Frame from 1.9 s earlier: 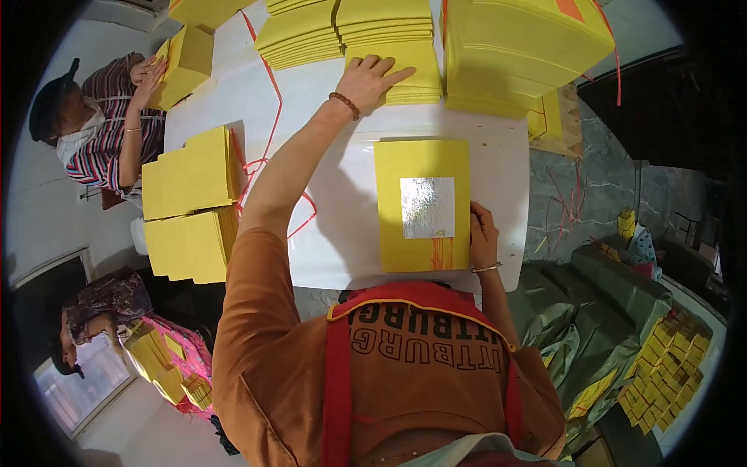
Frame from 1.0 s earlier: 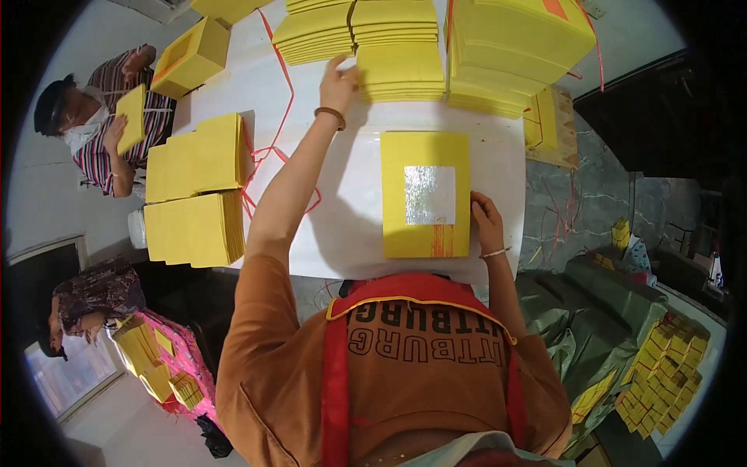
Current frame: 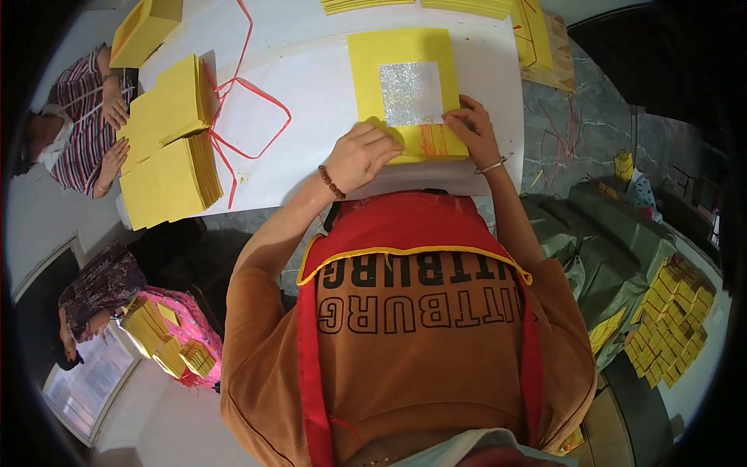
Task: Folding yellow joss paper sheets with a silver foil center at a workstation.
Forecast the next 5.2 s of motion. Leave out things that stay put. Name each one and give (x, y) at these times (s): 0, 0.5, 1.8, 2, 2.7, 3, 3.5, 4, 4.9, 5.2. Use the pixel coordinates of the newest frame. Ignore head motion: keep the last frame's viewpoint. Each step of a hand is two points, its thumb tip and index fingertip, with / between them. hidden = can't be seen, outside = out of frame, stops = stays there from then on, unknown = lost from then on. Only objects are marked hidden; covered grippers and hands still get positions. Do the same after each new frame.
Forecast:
yellow joss paper with silver foil: (406, 95) (406, 93) (407, 99) (407, 95) (404, 79) (404, 79) (405, 78) (384, 31) outside outside
left hand: (395, 155)/(397, 145) (393, 141)/(395, 137) (358, 137)/(381, 126) (365, 130)/(372, 118) (366, 91)/(358, 94) (414, 108)/(421, 78) (415, 123)/(418, 84) (347, 62)/(364, 29) (376, 8)/outside (376, 4)/outside
right hand: (447, 121)/(446, 114) (453, 116)/(447, 112) (456, 144)/(449, 134) (449, 138)/(447, 126) (445, 94)/(460, 83) (441, 95)/(456, 84) (442, 112)/(456, 92) (468, 110)/(463, 98) (455, 119)/(458, 103) (462, 115)/(463, 102)

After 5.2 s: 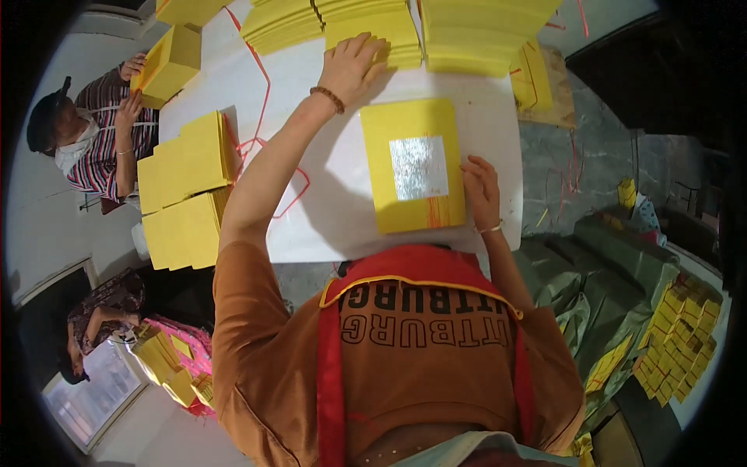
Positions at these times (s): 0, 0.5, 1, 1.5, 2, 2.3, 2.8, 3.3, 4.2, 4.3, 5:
yellow joss paper with silver foil: (413, 166) (413, 162) (412, 157) (413, 151) (415, 152) (414, 151) (414, 158) (414, 169) (411, 148) stops
left hand: (385, 71)/(383, 44) (409, 224)/(417, 203) (403, 193)/(402, 192) (400, 185)/(399, 186) (401, 186)/(400, 187) (398, 186)/(399, 184) (380, 213)/(385, 166) (370, 197)/(387, 184) (383, 169)/(367, 147) (389, 166)/(377, 143) (423, 193)/(420, 153)
right hand: (466, 177)/(466, 164) (454, 170)/(449, 166) (455, 167)/(449, 165) (452, 191)/(454, 167) (472, 166)/(456, 159) (455, 186)/(455, 169) (459, 181)/(454, 168) (467, 191)/(460, 180) (450, 166)/(466, 148) (450, 166)/(466, 148) (449, 176)/(460, 154)

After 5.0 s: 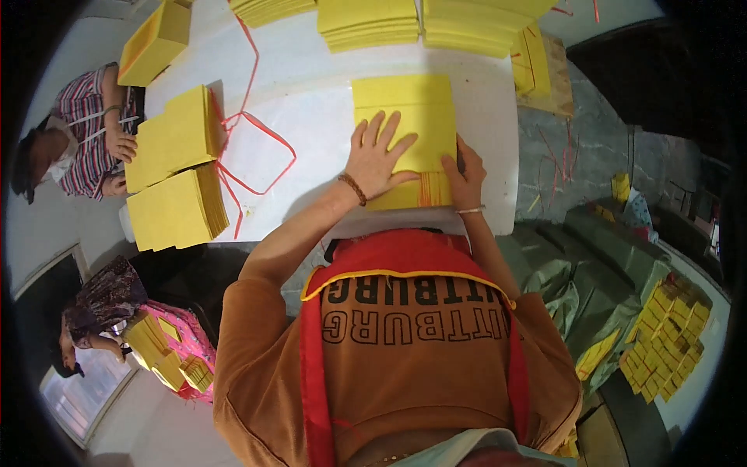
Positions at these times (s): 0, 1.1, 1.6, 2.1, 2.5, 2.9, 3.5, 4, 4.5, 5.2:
yellow joss paper with silver foil: (405, 124) (371, 5) (367, 5) hidden hidden hidden (363, 6) stops
yellow joss paper with silver foil: (412, 194) (412, 194) (412, 194) (412, 194) (406, 140) (405, 141) (408, 126) (410, 135) (394, 126) (405, 107)
left hand: (415, 174)/(414, 133) (368, 30)/(376, 11) (370, 42)/(375, 5) (391, 201)/(405, 178) (395, 200)/(396, 193) (393, 192)/(392, 190) (395, 177)/(398, 171) (386, 170)/(396, 158) (374, 160)/(378, 151) (371, 110)/(363, 118)
right hand: (443, 158)/(454, 137) (446, 165)/(454, 145) (445, 162)/(454, 142) (446, 154)/(455, 136) (448, 159)/(448, 151) (449, 159)/(447, 151) (448, 165)/(446, 149) (452, 163)/(454, 151) (437, 165)/(434, 151) (443, 118)/(454, 102)

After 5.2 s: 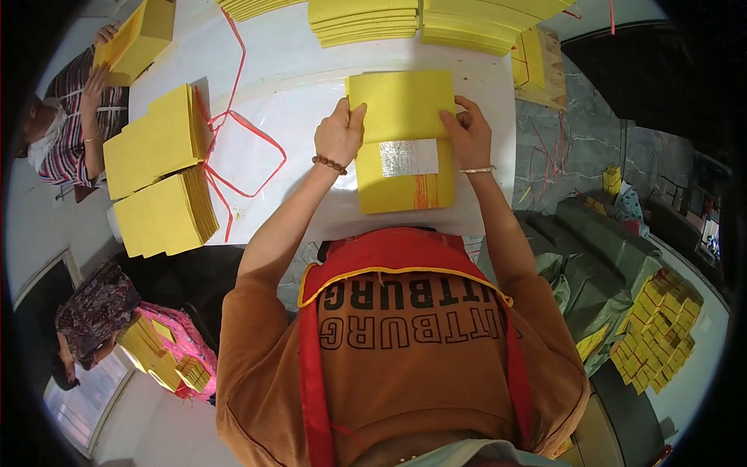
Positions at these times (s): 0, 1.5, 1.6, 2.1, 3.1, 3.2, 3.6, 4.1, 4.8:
yellow joss paper with silver foil: (402, 106) (402, 103) (401, 74) outside stops
yellow joss paper with silver foil: (405, 177) (405, 177) (405, 177) (405, 177) (405, 177) (405, 177) (405, 177) (405, 177) (401, 138)
left hand: (364, 107)/(355, 115) (395, 125)/(410, 100) (369, 97)/(386, 61) (357, 11)/outside (377, 105)/(377, 84) (386, 137)/(389, 120) (376, 163)/(382, 152) (391, 208)/(398, 185) (390, 186)/(388, 183)
right hand: (439, 116)/(451, 99) (456, 120)/(450, 106) (464, 117)/(461, 105) (448, 129)/(446, 114) (451, 408)/(379, 408) outside outside (455, 161)/(452, 149) (448, 152)/(441, 148)

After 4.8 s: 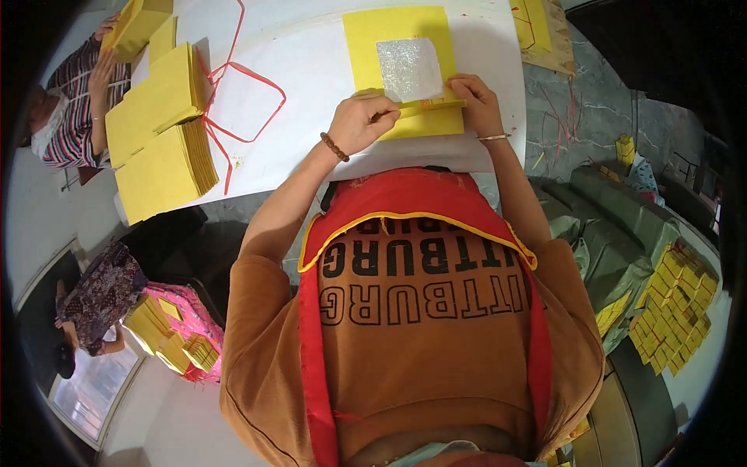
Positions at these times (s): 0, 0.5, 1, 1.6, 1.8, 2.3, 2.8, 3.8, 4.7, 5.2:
yellow joss paper with silver foil: (404, 69) (404, 67) (403, 66) (405, 66) (407, 69) (405, 59) (401, 52) (402, 55) outside outside
left hand: (394, 115)/(392, 114) (394, 109)/(394, 110) (393, 107)/(393, 108) (388, 137)/(390, 107) (360, 103)/(375, 86) (367, 87)/(361, 88) (364, 67)/(361, 73) (416, 95)/(413, 56) (328, 25)/(332, 1) outside
right hand: (454, 85)/(447, 83) (455, 83)/(447, 83) (472, 76)/(450, 85) (451, 101)/(449, 92) (453, 100)/(452, 86) (443, 91)/(443, 72) (439, 65)/(444, 51) (431, 85)/(441, 55) (463, 68)/(468, 50) (448, 78)/(453, 59)

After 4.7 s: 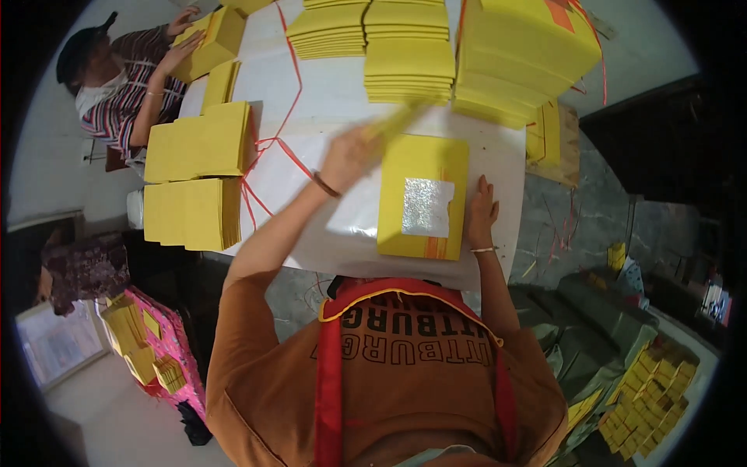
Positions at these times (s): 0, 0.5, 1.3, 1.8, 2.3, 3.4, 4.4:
yellow joss paper with silver foil: (399, 121) (409, 59) stops
left hand: (372, 144)/(381, 123) (401, 71)/(412, 59) (408, 86)/(414, 59) (405, 83)/(413, 59) (403, 88)/(430, 59) (398, 96)/(417, 87) (397, 128)/(399, 99)
right hand: (473, 196)/(481, 177) (458, 204)/(466, 185) (453, 199)/(465, 182) stops

